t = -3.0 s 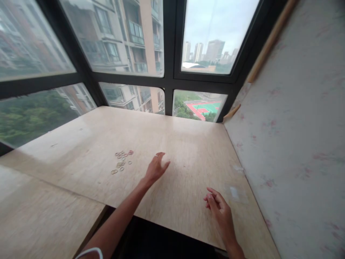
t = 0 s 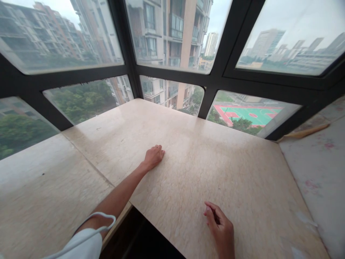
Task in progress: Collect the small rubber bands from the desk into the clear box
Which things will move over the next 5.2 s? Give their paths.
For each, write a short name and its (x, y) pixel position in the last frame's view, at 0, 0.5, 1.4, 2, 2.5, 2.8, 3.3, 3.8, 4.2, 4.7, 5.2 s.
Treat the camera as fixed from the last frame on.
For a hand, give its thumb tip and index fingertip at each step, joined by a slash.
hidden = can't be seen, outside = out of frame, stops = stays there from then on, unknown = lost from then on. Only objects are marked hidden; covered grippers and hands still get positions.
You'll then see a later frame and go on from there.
bunch of red rubber bands: (162, 152) (145, 149) (167, 149) (166, 146) hidden hidden hidden hidden hidden hidden hidden
red rubber band: hidden hidden hidden (209, 142) (204, 153) (201, 160) stops
bunch of colored rubber bands: hidden hidden hidden hidden hidden (153, 156) (149, 147) (136, 138) (135, 141) (140, 146) (130, 141)
left hand: (164, 151)/(161, 151) (149, 147)/(149, 147) (171, 153)/(170, 149) (171, 146)/(169, 145) (154, 150)/(152, 146) (157, 160)/(156, 158) (152, 147)/(150, 146) (140, 140)/(136, 135) (140, 144)/(136, 139) (141, 149)/(141, 147) (131, 144)/(132, 145)
right hand: (207, 209)/(205, 204) (206, 210)/(203, 205) (207, 211)/(202, 205) (211, 145)/(205, 141) (201, 166)/(192, 156) (190, 183)/(181, 173) (188, 199)/(179, 191) (191, 195)/(182, 192) stops

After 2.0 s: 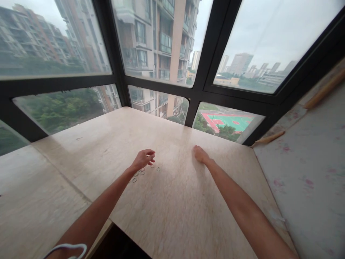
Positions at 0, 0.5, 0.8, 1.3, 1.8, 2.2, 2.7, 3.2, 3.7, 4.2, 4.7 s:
red rubber band: (195, 150) (191, 160) (187, 167) stops
bunch of colored rubber bands: hidden hidden (140, 165) (136, 156) (122, 147) (121, 150) (127, 155) (116, 151) hidden hidden hidden
bunch of yellow-green rubber bands: (136, 176) (136, 176) (136, 176) (136, 176) (136, 176) (136, 176) (136, 176) (136, 176) (139, 175) (139, 168) (142, 147)
left hand: (158, 155)/(156, 154) (140, 159)/(139, 155) (144, 170)/(143, 168) (139, 156)/(137, 156) (127, 150)/(122, 145) (126, 154)/(122, 148) (127, 159)/(127, 157) (116, 154)/(117, 155) (139, 175)/(138, 168) (139, 171)/(141, 171) (147, 146)/(144, 146)
right hand: (197, 152)/(191, 148) (187, 173)/(178, 164) (175, 191)/(167, 181) (174, 209)/(164, 201) (176, 204)/(168, 202) stops

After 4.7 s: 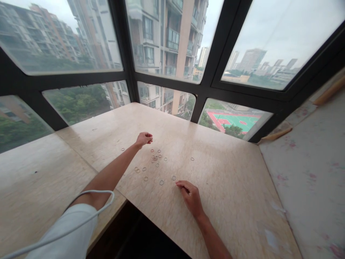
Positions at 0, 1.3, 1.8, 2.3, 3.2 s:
left hand: (155, 138)/(152, 138) (157, 160)/(157, 156) (151, 153)/(152, 153) (118, 153)/(116, 153) (139, 168)/(140, 165)

